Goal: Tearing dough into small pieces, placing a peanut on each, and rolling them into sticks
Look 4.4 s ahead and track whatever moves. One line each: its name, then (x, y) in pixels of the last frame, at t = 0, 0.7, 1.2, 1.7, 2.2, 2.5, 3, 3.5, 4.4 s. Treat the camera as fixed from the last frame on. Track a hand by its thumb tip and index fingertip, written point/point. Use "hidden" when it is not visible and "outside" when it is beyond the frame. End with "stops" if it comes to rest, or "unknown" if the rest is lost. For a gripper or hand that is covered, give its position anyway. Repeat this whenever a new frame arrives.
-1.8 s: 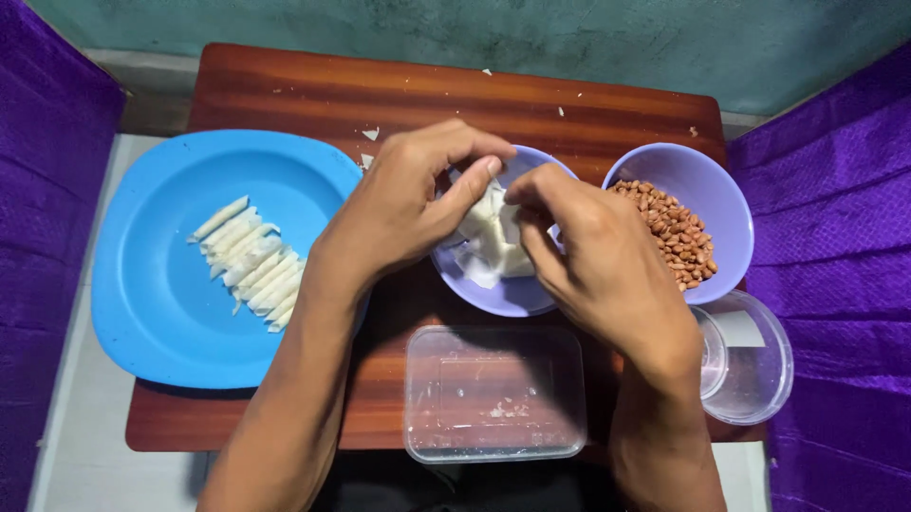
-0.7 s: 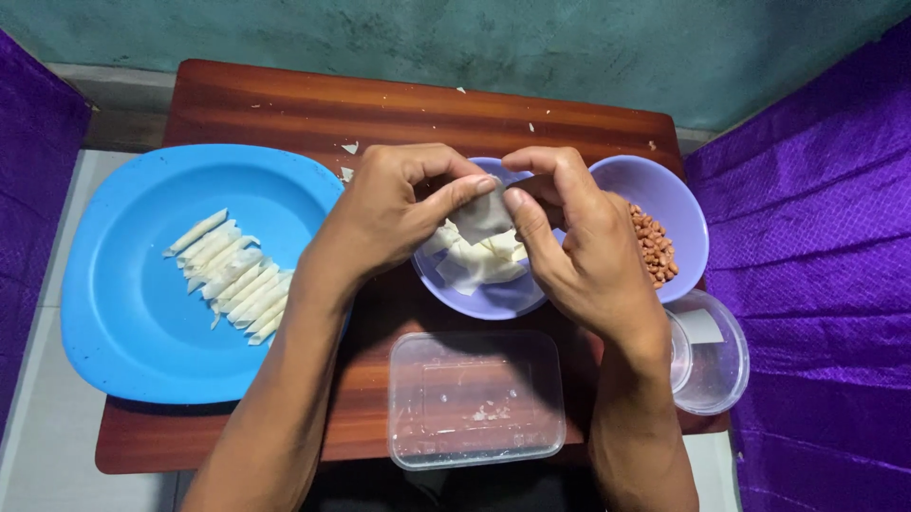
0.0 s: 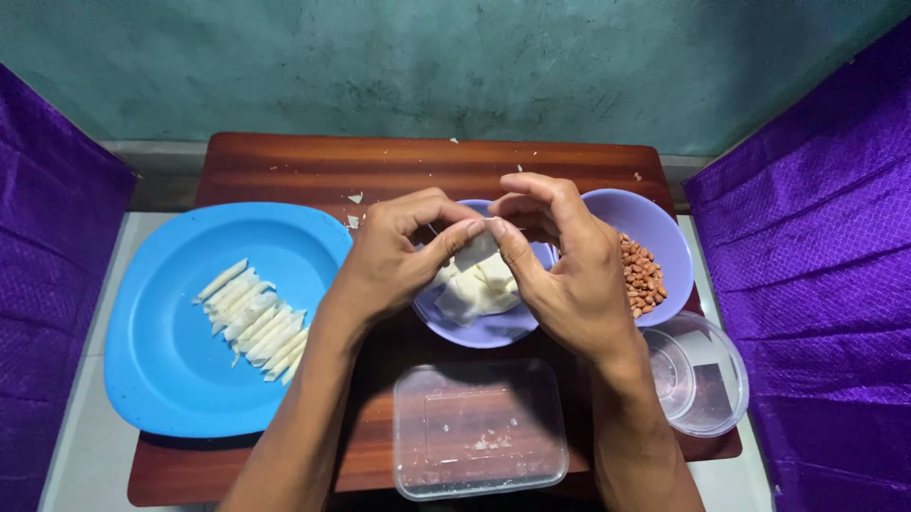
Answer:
flat square dough sheet: (475, 245) (486, 225) (480, 228) (486, 229) (486, 229) (490, 224) (488, 221) (477, 228) (480, 233)
left hand: (473, 233)/(478, 232) (481, 209)/(489, 214) (469, 204)/(488, 200) (476, 212)/(493, 198) (478, 214)/(489, 178) (475, 209)/(487, 170) (485, 231)/(485, 179) (470, 211)/(478, 160) (478, 221)/(475, 151)
right hand: (495, 234)/(506, 182) (513, 207)/(516, 171) (507, 207)/(510, 177) (505, 208)/(514, 173) (499, 210)/(505, 175) (519, 207)/(512, 173) (511, 210)/(516, 165) (494, 221)/(498, 166) (493, 222)/(490, 181)

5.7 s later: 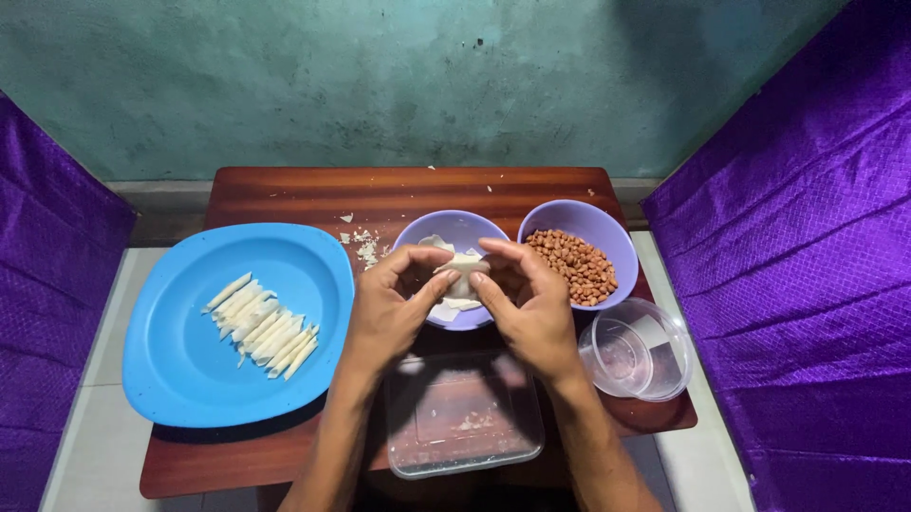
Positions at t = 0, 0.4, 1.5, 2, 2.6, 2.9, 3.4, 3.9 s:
flat square dough sheet: (461, 274) (466, 281) (466, 285) (463, 291) (467, 289) (460, 289) (460, 291) (479, 291)
left hand: (457, 275)/(452, 254) (458, 284)/(447, 235) (475, 301)/(450, 237) (469, 307)/(447, 243) (467, 303)/(450, 243) (467, 302)/(447, 238) (464, 303)/(447, 242) (462, 310)/(442, 247)
right hand: (474, 279)/(481, 237) (479, 278)/(482, 252) (489, 282)/(489, 263) (488, 282)/(488, 261) (487, 282)/(500, 257) (482, 287)/(495, 261) (486, 286)/(490, 266) (504, 282)/(517, 264)

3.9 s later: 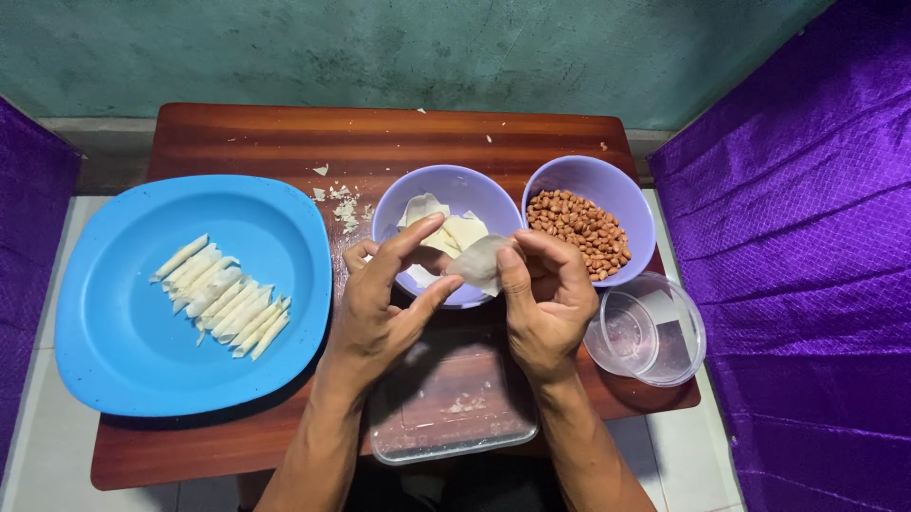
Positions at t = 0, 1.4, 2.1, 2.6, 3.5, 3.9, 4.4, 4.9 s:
flat square dough sheet: (478, 265) (468, 268) (468, 271) (477, 314) (466, 380) (460, 377) stops
left hand: (459, 286)/(438, 215) (463, 276)/(464, 266) (460, 277)/(462, 264) (437, 307)/(424, 260) (456, 407)/(457, 380) (469, 445)/(469, 368) (467, 464)/(462, 374) (457, 448)/(444, 368)
right hand: (507, 254)/(522, 234) (502, 265)/(511, 243) (486, 277)/(501, 259) (495, 311)/(508, 295) (494, 381)/(489, 371) (501, 388)/(499, 372) (498, 391)/(496, 375) (498, 398)/(487, 377)

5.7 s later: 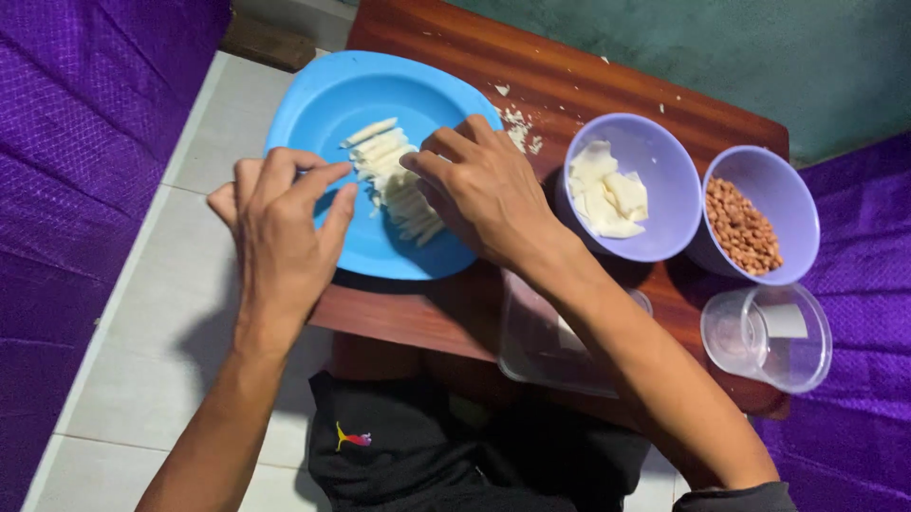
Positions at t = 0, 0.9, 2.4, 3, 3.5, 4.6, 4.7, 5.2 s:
loosely rolled dough wrapper: (397, 174) (390, 171) (469, 223) (566, 279) (614, 322) (594, 338) (588, 338) (585, 343)
left hand: (350, 187)/(350, 166) (353, 179)/(352, 159) (372, 143)/(369, 118) (464, 244)/(475, 229) (610, 332)/(609, 312) (584, 350)/(596, 326) (583, 357)/(587, 337) (575, 348)/(573, 344)
right hand: (420, 178)/(410, 157) (419, 168)/(414, 158) (475, 227)/(474, 215) (574, 291)/(559, 291) (626, 333)/(595, 321) (606, 339)/(586, 323) stops

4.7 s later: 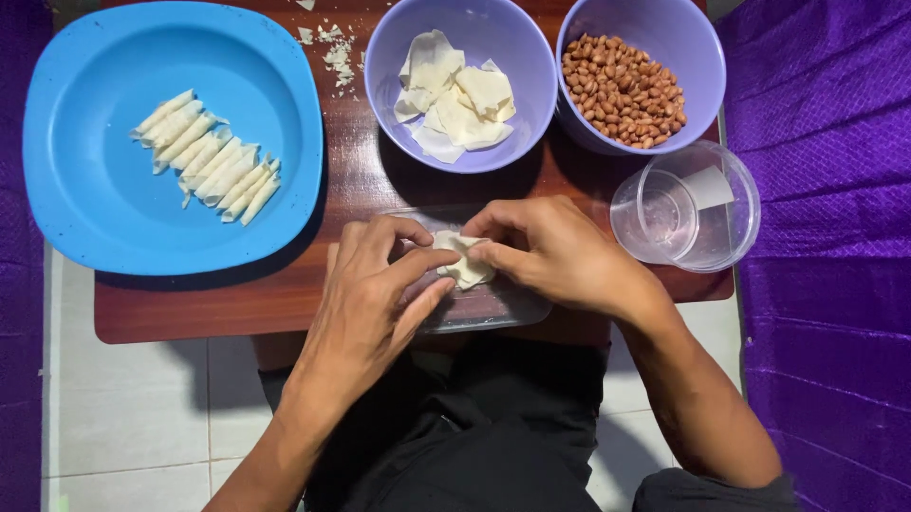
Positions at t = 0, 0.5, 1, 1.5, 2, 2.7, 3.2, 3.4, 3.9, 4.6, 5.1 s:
flat square dough sheet: (444, 252) (444, 252) (488, 213) (473, 245) (489, 250) (497, 242) stops
loosely rolled dough wrapper: (463, 260) (457, 267) (441, 269) (441, 304) (455, 288) (453, 282) stops
clear rectangular plastic container: (464, 270) (464, 270) (471, 239) (462, 277) stops
single peanut: hidden hidden hidden hidden hidden hidden hidden hidden (441, 282) (446, 290) (456, 296)
left hand: (451, 286)/(456, 260) (448, 276)/(449, 271) (433, 277)/(435, 261) (432, 309)/(431, 301) (457, 298)/(451, 253) (456, 316)/(453, 295) (448, 318)/(451, 303) stops
right hand: (481, 255)/(470, 240) (477, 260)/(458, 238) (505, 236)/(506, 220) (493, 266)/(494, 250) (514, 266)/(511, 245) (508, 263)/(481, 252) (473, 295)/(466, 284) (478, 301)/(459, 287) (483, 309)/(460, 277) (468, 301)/(468, 289) (475, 306)/(468, 290)

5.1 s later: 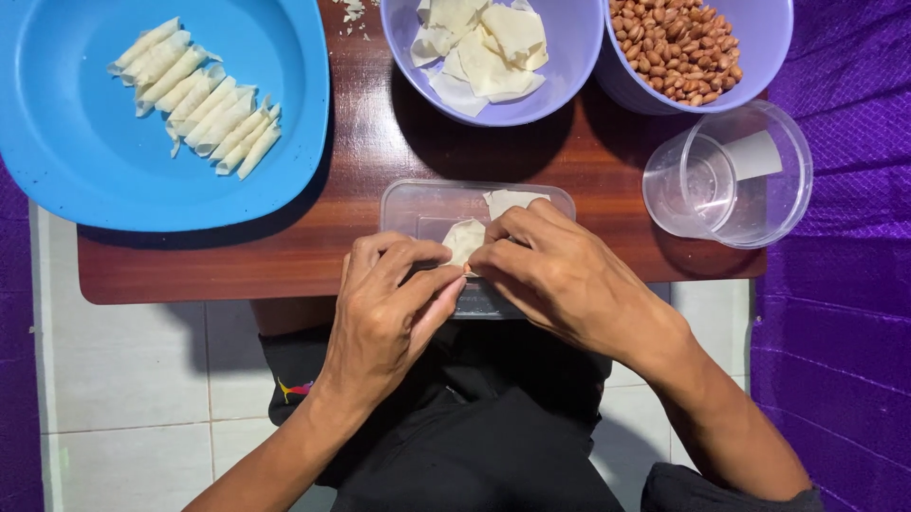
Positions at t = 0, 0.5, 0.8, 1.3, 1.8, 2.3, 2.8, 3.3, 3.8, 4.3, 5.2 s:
left hand: (457, 286)/(460, 272) (458, 289)/(461, 271) (458, 289)/(460, 274) (462, 287)/(462, 266) (461, 286)/(465, 266) (460, 285)/(462, 270) (463, 281)/(461, 261) (459, 283)/(460, 268) (459, 276)/(459, 255) (460, 272)/(456, 250) (458, 266)/(453, 251)
right hand: (487, 278)/(481, 260) (483, 292)/(467, 262) (493, 284)/(473, 262) (477, 279)/(480, 266) (480, 275)/(477, 263) (479, 278)/(477, 266) (478, 274)/(476, 258) (475, 273)/(472, 251) stops

